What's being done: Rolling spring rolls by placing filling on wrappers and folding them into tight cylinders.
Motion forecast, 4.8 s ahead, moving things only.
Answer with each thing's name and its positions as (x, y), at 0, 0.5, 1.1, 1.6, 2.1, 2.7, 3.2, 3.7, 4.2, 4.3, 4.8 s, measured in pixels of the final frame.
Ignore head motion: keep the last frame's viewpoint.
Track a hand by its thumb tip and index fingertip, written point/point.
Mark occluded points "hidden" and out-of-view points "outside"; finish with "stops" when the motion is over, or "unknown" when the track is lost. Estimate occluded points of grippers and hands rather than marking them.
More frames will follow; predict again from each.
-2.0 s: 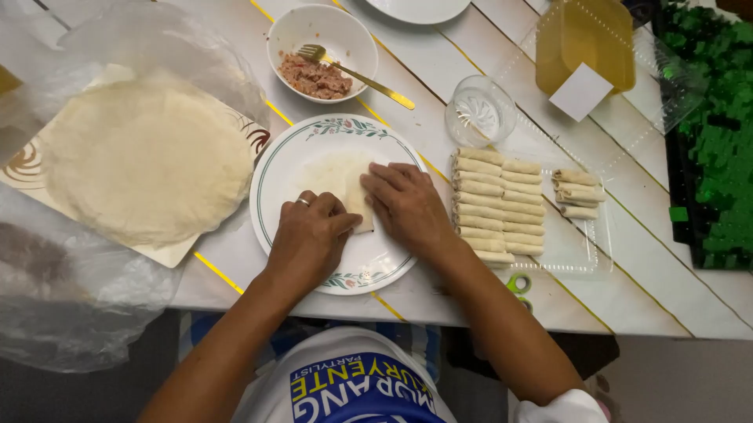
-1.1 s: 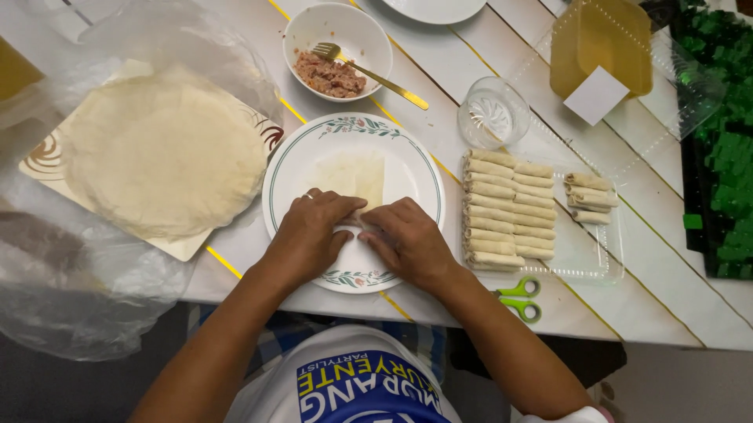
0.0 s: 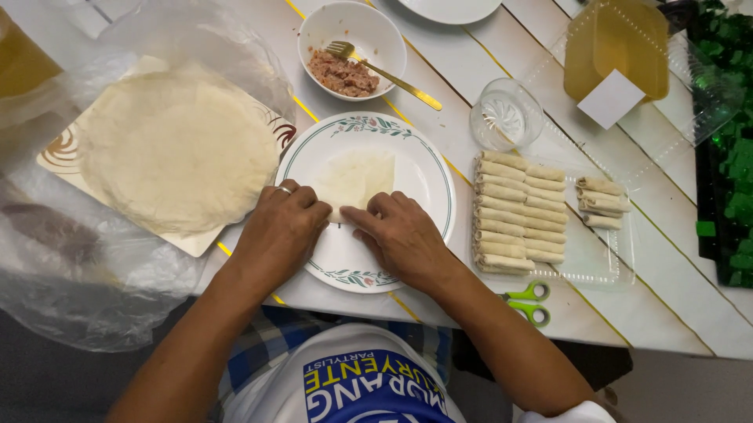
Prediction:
spring roll wrapper with meat filling: (356, 189) (359, 189) (360, 188) (363, 188) (368, 187) (364, 189) (366, 189) stops
left hand: (322, 217)/(324, 218) (315, 212)/(317, 217) (331, 207)/(333, 210) (343, 219)/(340, 183) (355, 233)/(359, 193) (345, 229)/(350, 211) (356, 220)/(357, 221) (365, 235)/(366, 223) (372, 257)/(371, 223) (376, 256)/(375, 218) (373, 259)/(375, 218)
right hand: (359, 226)/(344, 212) (358, 229)/(343, 213) (360, 231)/(345, 213) (361, 241)/(348, 212) (363, 201)/(363, 206) (365, 194)/(368, 205) (361, 194)/(367, 206) (364, 196)/(372, 193) (359, 198)/(374, 175) (358, 195)/(375, 172) (410, 166)/(405, 154)

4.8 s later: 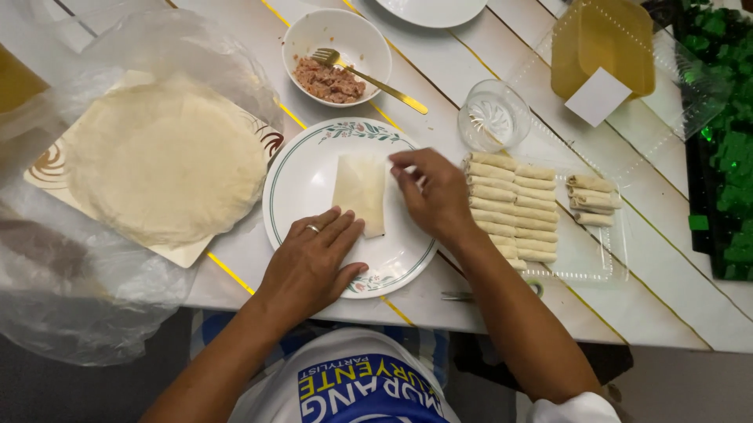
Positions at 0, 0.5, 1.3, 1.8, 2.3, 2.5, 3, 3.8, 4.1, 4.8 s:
left hand: (362, 264)/(363, 223) (362, 267)/(363, 227) (361, 254)/(363, 227) (360, 250)/(362, 218) (365, 244)/(362, 216) (365, 245)/(364, 216) (364, 246)/(368, 217) stops
right hand: (396, 170)/(390, 158) (368, 204)/(348, 196) (368, 203)/(346, 196) (397, 189)/(378, 180) (385, 209)/(373, 194) (384, 208)/(372, 190) (383, 205)/(369, 187) (435, 160)/(434, 140) (471, 144)/(481, 130) (477, 139)/(481, 129)

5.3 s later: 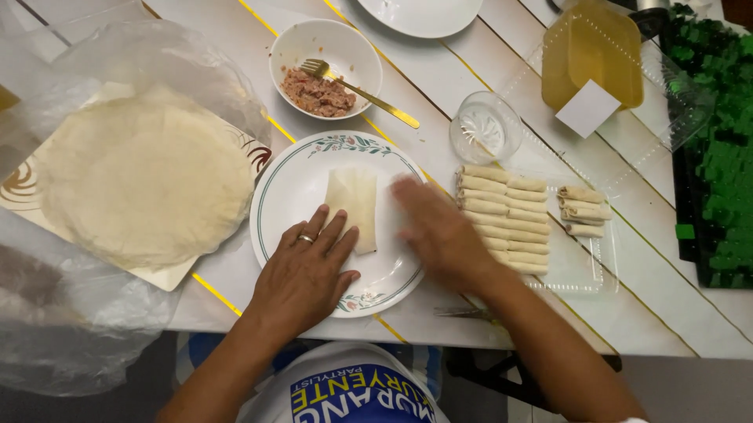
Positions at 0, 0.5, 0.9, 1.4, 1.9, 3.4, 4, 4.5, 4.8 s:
right hand: (401, 233)/(396, 191) (345, 257)/(328, 203) (339, 254)/(320, 199) (352, 218)/(344, 168) (360, 260)/(353, 202) (471, 162)/(477, 148) (365, 265)/(362, 211) (356, 270)/(343, 211) (355, 258)/(339, 206)

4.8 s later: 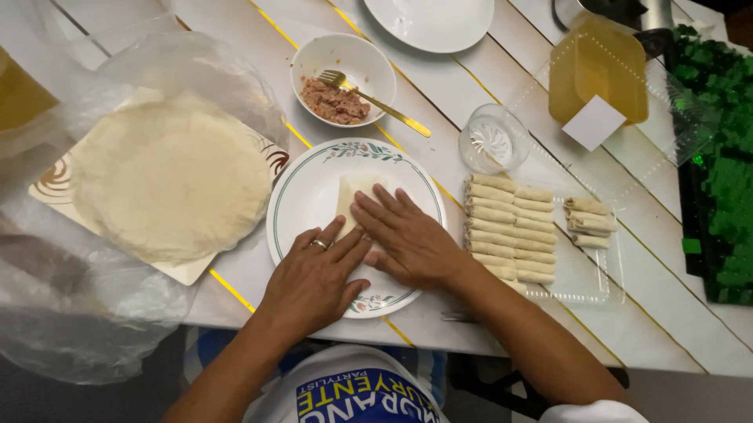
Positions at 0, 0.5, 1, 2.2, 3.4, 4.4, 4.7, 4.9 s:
left hand: (367, 282)/(371, 243) (367, 283)/(371, 242) (367, 284)/(369, 243) (348, 277)/(361, 235) (343, 277)/(357, 225) (345, 271)/(361, 237) (344, 256)/(352, 243) (348, 251)/(351, 245)
right hand: (366, 259)/(351, 209) (361, 230)/(347, 184) (383, 228)/(368, 179) (373, 256)/(369, 251) (344, 258)/(351, 260) (371, 259)/(368, 243) (372, 257)/(370, 245) (372, 253)/(368, 246)

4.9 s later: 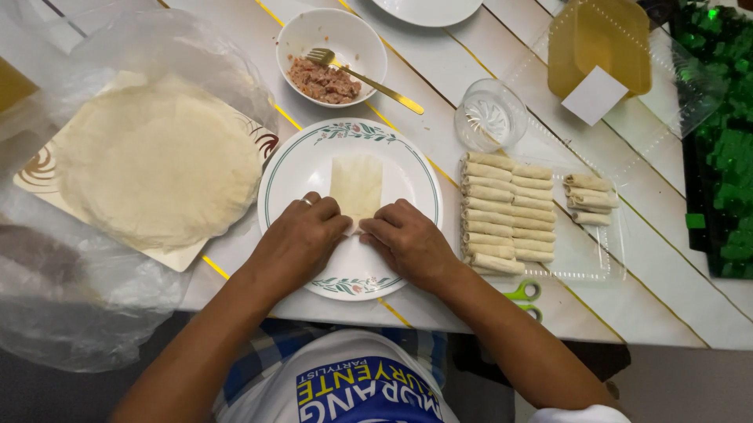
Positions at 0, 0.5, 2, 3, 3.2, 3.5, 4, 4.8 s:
left hand: (342, 233)/(345, 227) (343, 223)/(342, 224) (325, 215)/(335, 196) (333, 215)/(336, 209) stops
right hand: (367, 234)/(363, 227) (365, 229)/(365, 223) (374, 212)/(371, 198) (380, 221)/(377, 211) (383, 224)/(388, 206) (383, 222)/(382, 210) (381, 221)/(374, 213) (374, 221)/(371, 216)

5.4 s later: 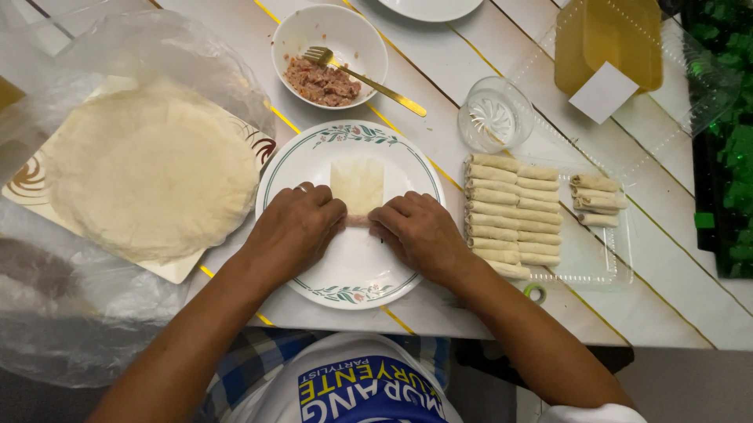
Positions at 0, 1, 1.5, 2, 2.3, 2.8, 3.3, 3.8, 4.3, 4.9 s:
left hand: (336, 221)/(339, 217) (341, 216)/(348, 216) (337, 213)/(353, 215) (332, 211)/(340, 209) (332, 215)/(339, 209) (332, 212)/(341, 203) (334, 209)/(341, 204) (329, 211)/(333, 195) (325, 211)/(331, 204) (330, 209)/(333, 207)
right hand: (375, 225)/(372, 216) (373, 218)/(368, 214) (373, 214)/(368, 208) (380, 208)/(371, 203) (377, 207)/(371, 204) (373, 216)/(371, 207) (377, 214)/(375, 203) (378, 214)/(376, 207) (379, 213)/(377, 203) (378, 215)/(376, 200)

